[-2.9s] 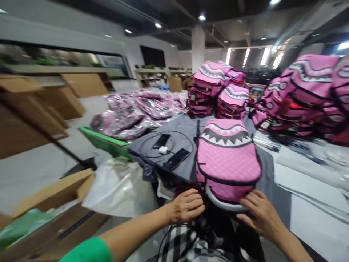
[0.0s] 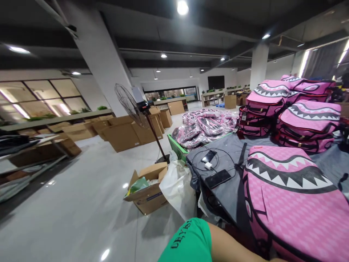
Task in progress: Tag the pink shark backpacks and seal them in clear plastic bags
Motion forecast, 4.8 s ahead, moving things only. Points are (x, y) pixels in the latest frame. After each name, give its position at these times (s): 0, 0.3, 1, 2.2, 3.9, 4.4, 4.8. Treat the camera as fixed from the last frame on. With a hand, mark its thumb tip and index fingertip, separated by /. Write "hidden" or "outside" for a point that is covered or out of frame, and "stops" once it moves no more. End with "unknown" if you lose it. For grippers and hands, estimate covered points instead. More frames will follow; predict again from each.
pink shark backpack: (294, 200) (278, 195) (278, 196) (281, 201) (271, 194) (275, 197) (275, 197)

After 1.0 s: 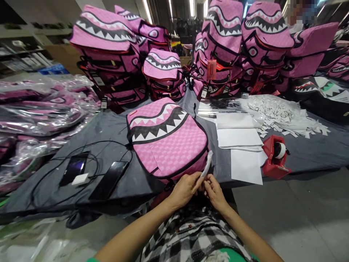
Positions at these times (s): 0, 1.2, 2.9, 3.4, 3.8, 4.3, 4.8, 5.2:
pink shark backpack: (168, 142) (169, 145) (165, 144) (160, 146) stops
white tissue paper sheet: (246, 166) (246, 166) (245, 164) (245, 165) (246, 164) (243, 171) (225, 220) (216, 203)
left hand: (204, 178)/(205, 182) (181, 198)/(191, 191) (127, 143)/(126, 147) (208, 216)/(214, 217) (221, 235)/(224, 236) (225, 208)/(223, 187) (222, 212)/(227, 220) (187, 188)/(182, 178)
right hand: (203, 179)/(202, 182) (214, 172)/(214, 168) (242, 170)/(246, 172) (242, 169)/(245, 172) (242, 168)/(245, 172) (255, 159)/(255, 161) (223, 206)/(230, 204) (219, 196)/(221, 193)

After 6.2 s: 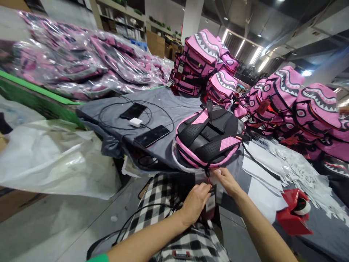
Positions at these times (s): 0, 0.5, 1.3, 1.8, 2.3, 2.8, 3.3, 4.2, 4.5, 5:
white tissue paper sheet: (219, 188) (209, 186) (213, 188) (200, 180) (201, 180) (203, 183) (202, 183) (209, 181) (216, 192) (212, 191)
left hand: (208, 194)/(212, 191) (204, 176)/(202, 174) (201, 171)/(201, 173) (203, 174)/(202, 171) (204, 171)/(204, 173) (204, 173)/(202, 173) (207, 173)/(206, 175) (211, 176)/(211, 173) (213, 178)/(208, 178) (210, 177)/(204, 176)
right hand: (209, 169)/(210, 177) (208, 175)/(208, 176) (214, 167)/(213, 168) (202, 175)/(200, 177) (206, 178)/(202, 177) (207, 170)/(206, 172) (205, 177)/(203, 173) (210, 170)/(208, 173) (256, 190)/(255, 189) (306, 217)/(302, 226)

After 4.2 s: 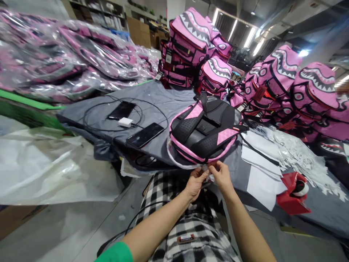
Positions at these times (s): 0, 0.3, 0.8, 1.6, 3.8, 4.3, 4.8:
pink shark backpack: (204, 130) (204, 130) (204, 130) (204, 130) (217, 146) (214, 162) (213, 146)
white tissue paper sheet: (209, 175) (217, 185) (214, 184) (213, 177) hidden hidden hidden
left hand: (211, 171)/(210, 167) (213, 172)/(209, 172) (210, 171)/(205, 171) (214, 170)/(209, 170) (203, 176)/(201, 173) (208, 110)/(198, 107) (199, 104)/(197, 107)
right hand: (209, 164)/(208, 167) (257, 179)/(255, 178) (306, 199)/(302, 207) (217, 174)/(220, 179) unknown

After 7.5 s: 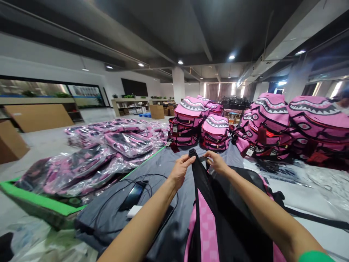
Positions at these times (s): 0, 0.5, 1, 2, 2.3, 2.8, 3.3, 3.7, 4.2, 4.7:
pink shark backpack: (232, 217) (240, 218) (238, 216) (250, 230) (233, 222) (230, 211) (234, 260) (231, 236) (232, 222) (226, 215)
left hand: (196, 157)/(197, 157) (224, 166)/(223, 169) (258, 187)/(263, 182) (263, 185)/(262, 192) (267, 231)/(261, 246) (220, 171)/(215, 166) (216, 193)/(217, 188) (222, 178)/(218, 174) (234, 186)/(225, 174) (247, 238)/(241, 235)
right hand: (206, 162)/(201, 160) outside (272, 175)/(273, 181) (261, 174)/(261, 168) (242, 174)/(243, 168) (239, 179)/(237, 171) (242, 202)/(239, 191) (233, 183)/(235, 180) (234, 186)/(232, 178) (230, 197)/(228, 187)

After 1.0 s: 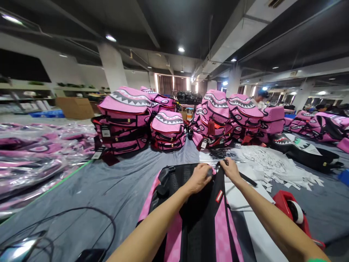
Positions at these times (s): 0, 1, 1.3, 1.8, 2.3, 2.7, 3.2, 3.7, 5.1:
pink shark backpack: (192, 215) (196, 234) (185, 228) (185, 212) outside (190, 235) (190, 220) (183, 217) (192, 246)
left hand: (209, 177)/(213, 171) (210, 176)/(210, 183) (213, 223)/(210, 238) (173, 173)/(167, 169) (170, 200)/(171, 193) (178, 178)/(174, 176) (191, 182)/(181, 173) (202, 232)/(197, 231) (190, 217)/(183, 193)
right hand: (219, 162)/(221, 167) (204, 169)/(206, 162) (196, 169)/(197, 162) (194, 175)/(192, 167) (198, 196)/(195, 186) (191, 179)/(192, 175) (190, 182)/(188, 175) (187, 195)/(184, 186) (191, 190)/(190, 179)

